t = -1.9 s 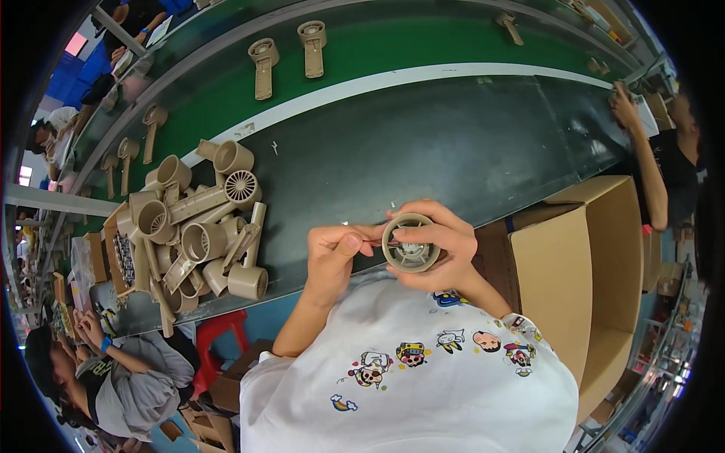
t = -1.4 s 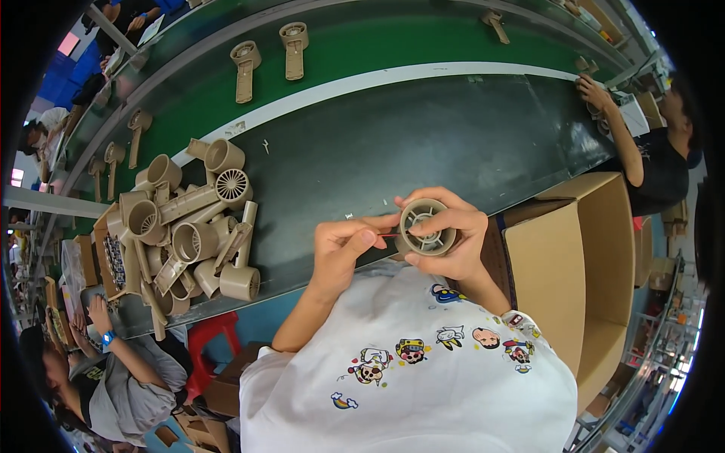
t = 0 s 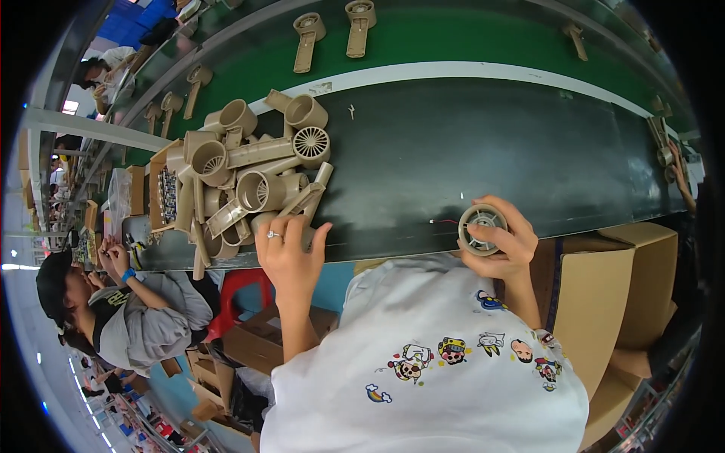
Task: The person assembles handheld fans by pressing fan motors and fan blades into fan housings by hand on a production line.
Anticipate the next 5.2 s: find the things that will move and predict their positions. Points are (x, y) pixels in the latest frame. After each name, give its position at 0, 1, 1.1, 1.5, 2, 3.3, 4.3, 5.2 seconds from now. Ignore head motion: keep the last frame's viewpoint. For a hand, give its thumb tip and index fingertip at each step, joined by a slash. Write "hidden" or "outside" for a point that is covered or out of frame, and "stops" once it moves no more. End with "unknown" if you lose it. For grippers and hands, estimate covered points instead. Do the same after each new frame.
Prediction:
round beige fan motor unit: (483, 230) (506, 213) (518, 210) (536, 220) (526, 218) (469, 208) (475, 210) (467, 208)
beige fan housing with handle: (290, 221) (445, 183) (450, 179) (444, 196) (455, 207) (439, 214) stops
left hand: (324, 226)/(305, 219) (450, 223)/(437, 190) (430, 215)/(434, 198) (424, 193)/(448, 177) (444, 223)/(443, 198) (445, 218)/(443, 214) (447, 206)/(445, 204) (411, 211)/(410, 209)
right hand: (469, 237)/(475, 226) (475, 224)/(487, 210) (482, 219)/(495, 206) (489, 224)/(506, 213) (490, 225)/(500, 212) (468, 239)/(474, 222) (484, 238)/(497, 219) (467, 224)/(473, 219)

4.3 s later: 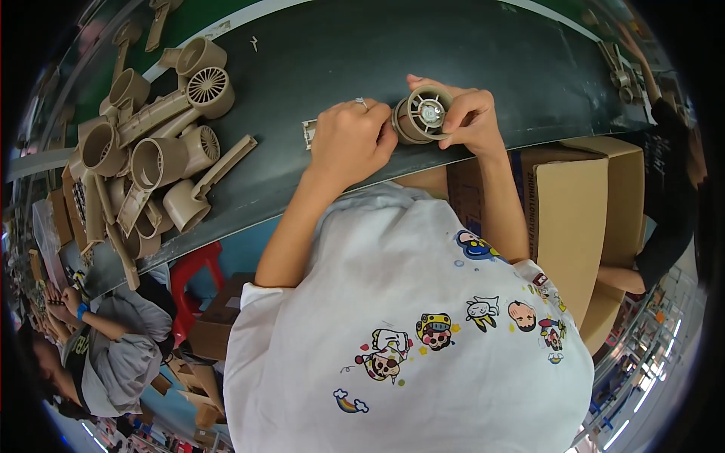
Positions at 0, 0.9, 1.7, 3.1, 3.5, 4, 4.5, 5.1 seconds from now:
round beige fan motor unit: (427, 113) (417, 114) outside outside stops
beige fan housing with handle: (385, 125) (383, 122) outside outside stops
beige fan housing with handle: (201, 193) (201, 193) (201, 193) (209, 207) (299, 136) (333, 95) (336, 95) (340, 94)
left hand: (386, 125)/(382, 123) (343, 139)/(341, 136) outside (252, 171)/(255, 152) (204, 141)/(198, 127) (280, 127)/(274, 111) (312, 121)/(289, 95) (348, 114)/(330, 85)
right hand: (439, 154)/(450, 131) (414, 142)/(421, 135) (421, 103)/(422, 70) outside outside (618, 443)/outside (618, 398)/(596, 431) (448, 55)/(461, 78)

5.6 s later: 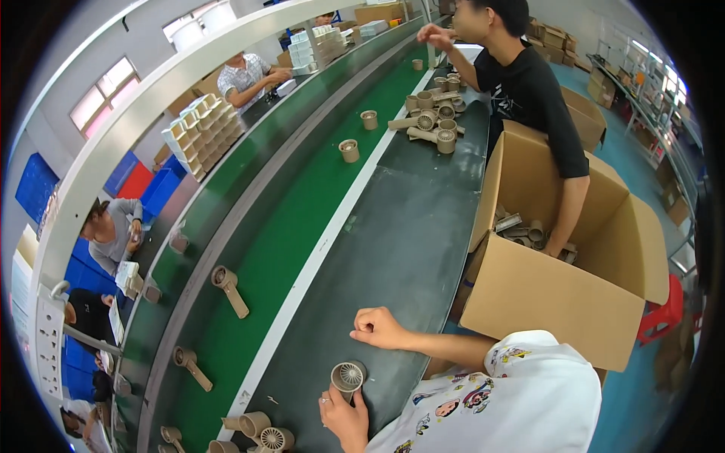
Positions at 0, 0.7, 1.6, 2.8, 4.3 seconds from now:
round beige fan motor unit: (349, 149) (349, 149) (330, 169) (346, 422) (397, 395)
left hand: (358, 391)/(337, 385) (363, 394)/(341, 384) (367, 394)/(343, 385) (371, 413)/(371, 415) (372, 423)/(378, 423)
right hand: (353, 334)/(373, 330) (355, 344)/(371, 341) (333, 179)/(346, 148) (380, 408)/(351, 389) (397, 410)/(394, 403)

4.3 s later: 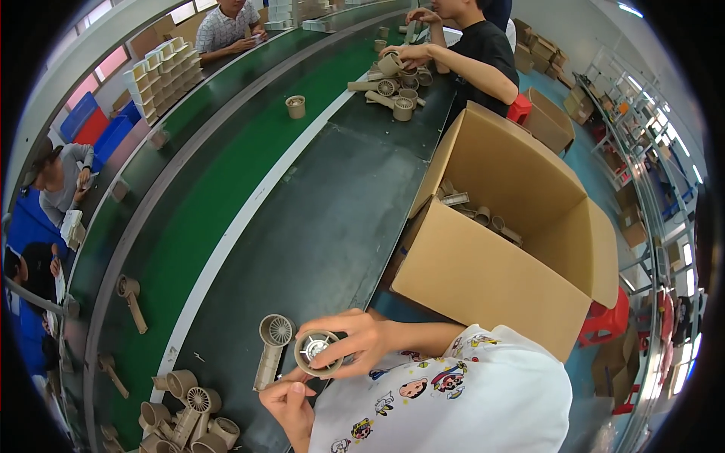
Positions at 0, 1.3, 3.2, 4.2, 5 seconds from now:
beige fan housing with handle: (273, 343) (270, 346) (272, 359) (168, 279) (124, 318)
round beige fan motor unit: (319, 351) (240, 361) (262, 370) (163, 270) (118, 306)
left hand: (298, 385)/(306, 386) (283, 363)/(269, 350) (281, 338)/(278, 340) (168, 280)/(161, 286) (211, 431)/(192, 418)
right hand: (324, 373)/(320, 365) (308, 319)/(292, 319) (309, 327)/(296, 321) (296, 322)/(277, 306) (292, 303)/(289, 301)

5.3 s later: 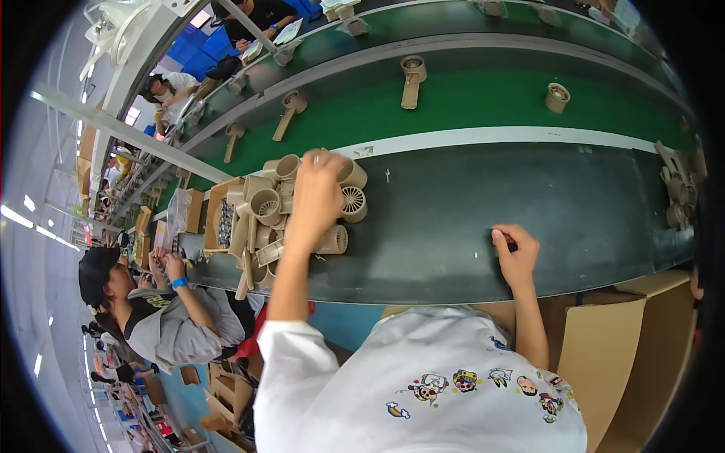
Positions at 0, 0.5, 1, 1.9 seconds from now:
beige fan housing with handle: (349, 173) (346, 163) (397, 144) (455, 230)
round beige fan motor unit: (557, 97) (557, 97) (557, 97) (528, 90)
left hand: (328, 181)/(345, 159) (327, 173)/(343, 154) (386, 174)/(397, 173) (450, 251)/(442, 233)
right hand: (496, 231)/(496, 228) (498, 231)/(497, 227) (531, 203)/(530, 199) (517, 98)/(532, 84)

